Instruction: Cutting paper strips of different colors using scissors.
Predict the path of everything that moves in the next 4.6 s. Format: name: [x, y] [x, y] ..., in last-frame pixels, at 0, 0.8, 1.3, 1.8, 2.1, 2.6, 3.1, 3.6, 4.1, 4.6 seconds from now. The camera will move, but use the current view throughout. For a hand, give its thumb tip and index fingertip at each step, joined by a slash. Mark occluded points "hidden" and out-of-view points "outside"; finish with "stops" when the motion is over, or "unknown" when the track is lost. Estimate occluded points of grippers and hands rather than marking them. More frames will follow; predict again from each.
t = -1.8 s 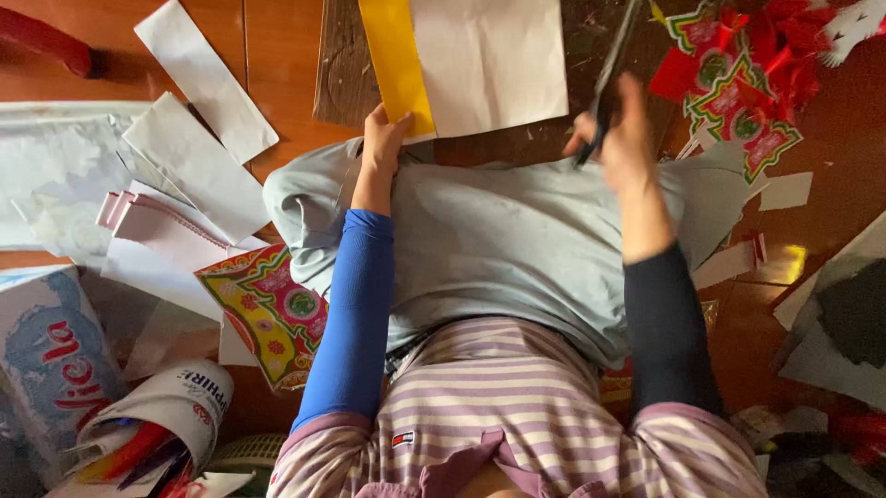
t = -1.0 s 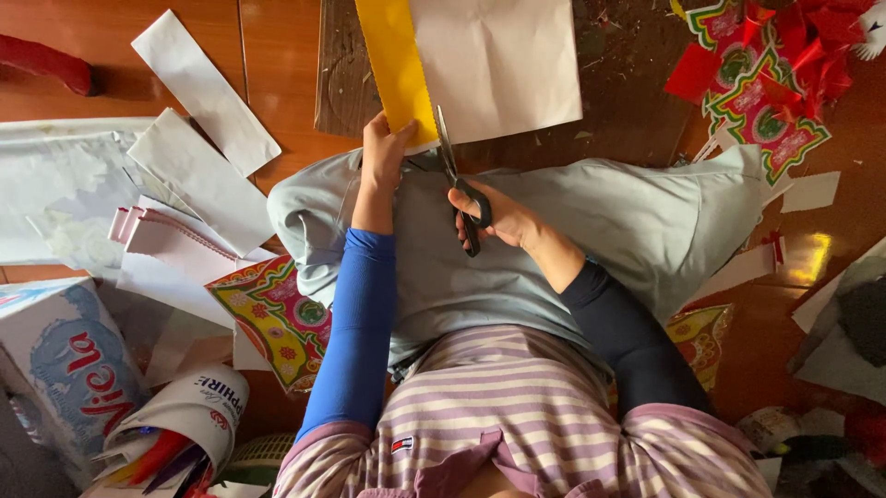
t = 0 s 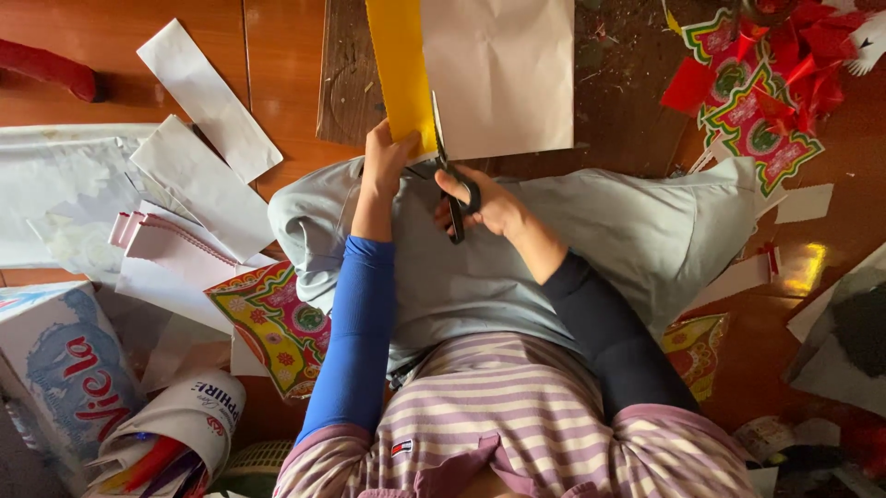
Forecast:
black-handled pinking scissors: [444, 166] [441, 158] [440, 139] [438, 116] [437, 89] [550, 70] [598, 113] [588, 113] [598, 109] [602, 98]
yellow paper strips with white backs: [401, 76] [404, 89] [409, 95] [412, 102] [413, 106] [374, 93] [367, 104] stops
large folded white paper sheet: [500, 76] [502, 85] [507, 98] [510, 109] [507, 112] [507, 112] [481, 124] [334, 93] [192, 344] [187, 335]
left hand: [417, 131]/[417, 120] [416, 130]/[382, 84] [421, 138]/[393, 88] [423, 138]/[401, 93] [424, 149]/[403, 96] [385, 125]/[339, 95] [424, 129]/[416, 125] [296, 126]/[314, 116] [181, 345]/[131, 360] [381, 111]/[345, 111]
right hand: [442, 173]/[438, 183] [428, 166]/[431, 176] [423, 146]/[429, 156] [415, 126]/[424, 128] [417, 98]/[422, 103] [520, 100]/[552, 65] [575, 140]/[606, 103] [566, 139]/[593, 92] [579, 136]/[613, 90] [584, 133]/[607, 89]

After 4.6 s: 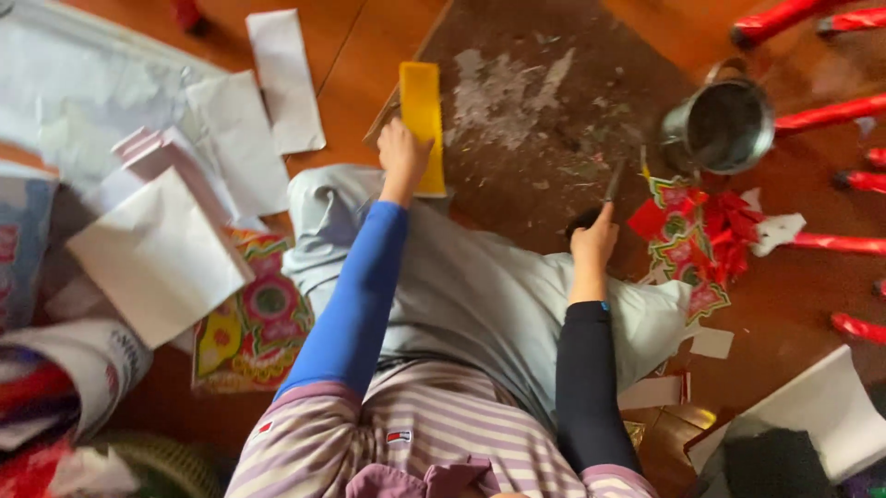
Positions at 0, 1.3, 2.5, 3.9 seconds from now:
black-handled pinking scissors: [606, 205] [586, 184] [539, 310] [581, 191]
yellow paper strips with white backs: [422, 127] [472, 190] [474, 229] [463, 193]
left hand: [432, 139]/[402, 125] [472, 187]/[474, 141] [450, 236]/[496, 195] [459, 184]/[460, 144]
right hand: [584, 226]/[612, 199] [571, 205]/[596, 177] [574, 368]/[500, 300] [551, 212]/[579, 191]

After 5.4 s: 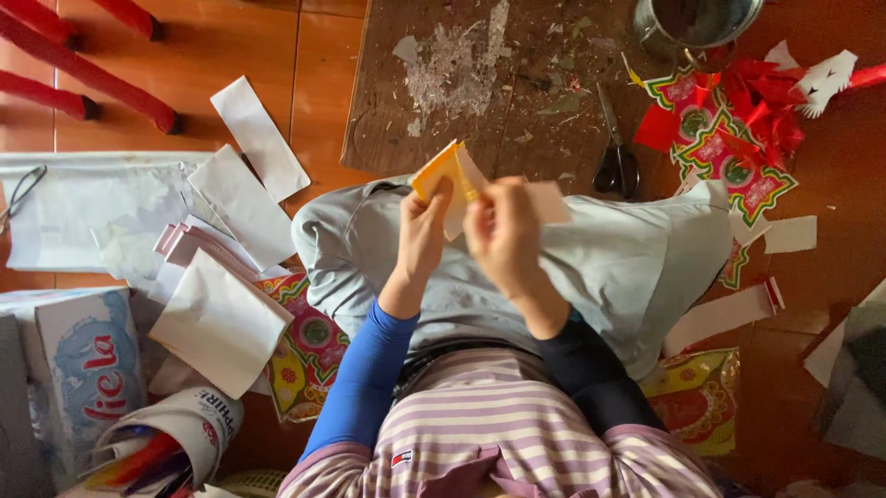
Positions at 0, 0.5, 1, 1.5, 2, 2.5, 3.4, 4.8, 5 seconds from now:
yellow paper strips with white backs: [454, 187] [455, 200] [465, 202] [464, 199] [465, 188] [457, 189] [466, 191] [460, 193] [455, 192]
left hand: [442, 187]/[454, 189] [426, 183]/[450, 179] [430, 189]/[446, 188] [426, 182]/[447, 180] [417, 181]/[436, 177] [438, 190]/[462, 194] [443, 176]/[450, 167] [451, 186]/[463, 182] [447, 187]/[463, 185]
right hand: [477, 199]/[487, 193] [476, 198]/[479, 181] [490, 187]/[508, 207] [487, 186]/[481, 191] [513, 181]/[510, 178] [457, 212]/[477, 180] [484, 195]/[484, 186] [495, 187]/[496, 168] [457, 210]/[456, 180]

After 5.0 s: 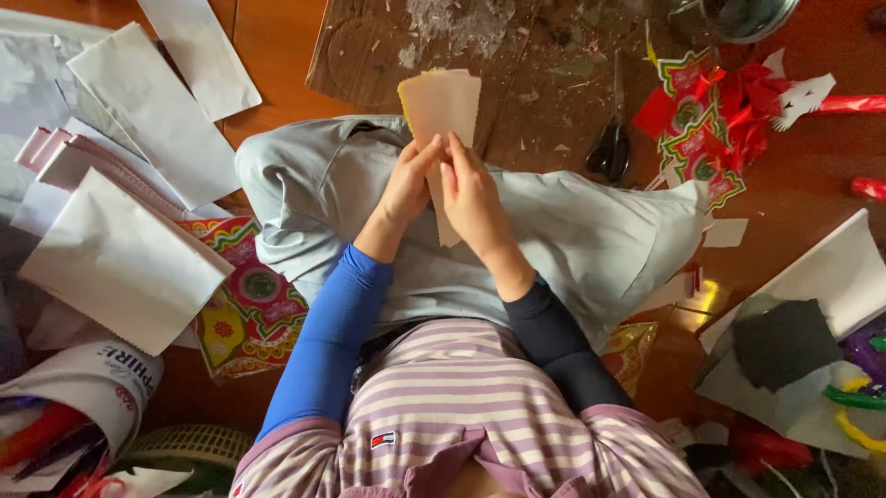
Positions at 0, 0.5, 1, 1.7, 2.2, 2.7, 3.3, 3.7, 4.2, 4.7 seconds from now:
yellow paper strips with white backs: [443, 145] [462, 162] [476, 162] [478, 163] [474, 165] [479, 168] [471, 174] [475, 170] [450, 153] [462, 204]
left hand: [432, 136]/[448, 137] [456, 150]/[465, 150] [455, 148]/[459, 142] [456, 144]/[460, 139] [463, 148]/[462, 142] [446, 140]/[457, 149] [462, 154]/[463, 155] [441, 136]/[460, 133] [438, 131]/[459, 128] [451, 158]/[482, 160]
right hand: [446, 167]/[451, 132] [490, 166]/[498, 158] [517, 154]/[512, 151] [515, 152]/[515, 152] [511, 158]/[509, 141] [516, 156]/[516, 148] [496, 163]/[492, 150] [507, 156]/[503, 142] [468, 167]/[490, 130] [505, 179]/[517, 147]

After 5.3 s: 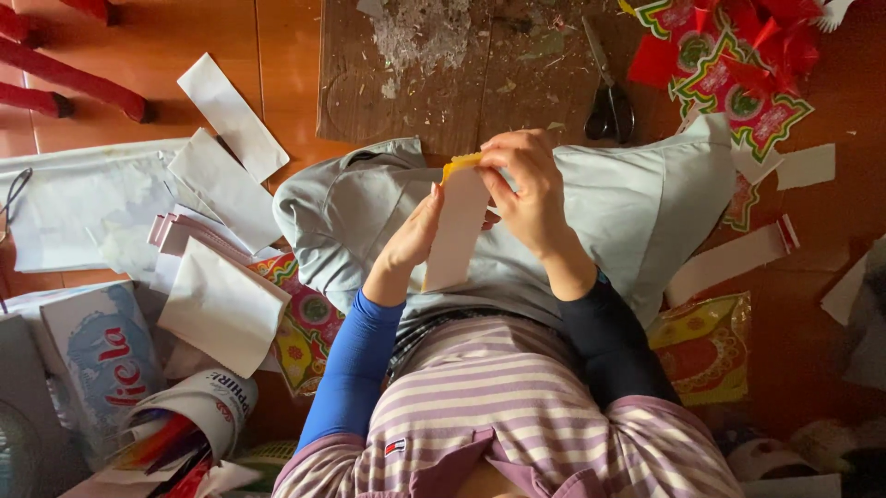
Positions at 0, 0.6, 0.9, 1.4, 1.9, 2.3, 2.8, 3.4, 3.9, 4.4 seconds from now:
yellow paper strips with white backs: [455, 224] [450, 226] [451, 232] [451, 231] [432, 239] [474, 162] [465, 171] [456, 171] [458, 174] [456, 179]
left hand: [435, 187]/[483, 192] [422, 178]/[472, 164] [428, 185]/[479, 182] [431, 188]/[479, 178] [467, 197]/[483, 181] [395, 203]/[406, 185] [394, 206]/[390, 165] [371, 181]/[369, 143] [380, 198]/[379, 152] [387, 195]/[385, 169]
right hand: [481, 168]/[488, 163] [481, 173]/[482, 168] [477, 175]/[471, 161] [477, 169]/[476, 167] [469, 191]/[462, 179] [559, 122]/[552, 130] [556, 141]/[553, 160] [551, 153]/[540, 164] [551, 153]/[539, 161] [542, 165]/[532, 173]

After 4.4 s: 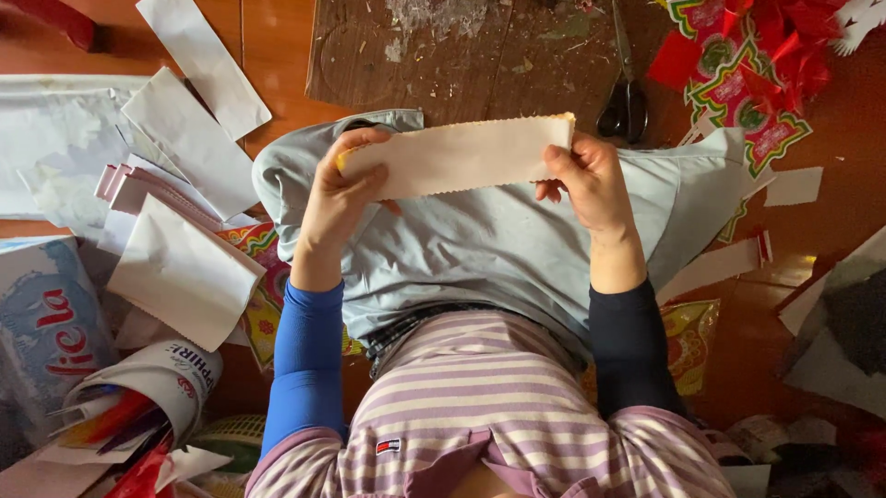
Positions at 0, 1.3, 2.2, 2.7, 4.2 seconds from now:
black-handled pinking scissors: [626, 77] [626, 77] [626, 77] [626, 77] [613, 25]
yellow paper strips with white backs: [458, 156] [471, 212] [468, 202] [474, 179] [358, 132]
left hand: [383, 168]/[382, 139] [476, 220]/[478, 235] [469, 187]/[477, 214] [471, 165]/[478, 191] [316, 91]/[322, 83]
right hand: [552, 149]/[539, 157] [547, 156]/[520, 153] [498, 133]/[490, 143] [483, 143]/[470, 148] [610, 77]/[647, 9]

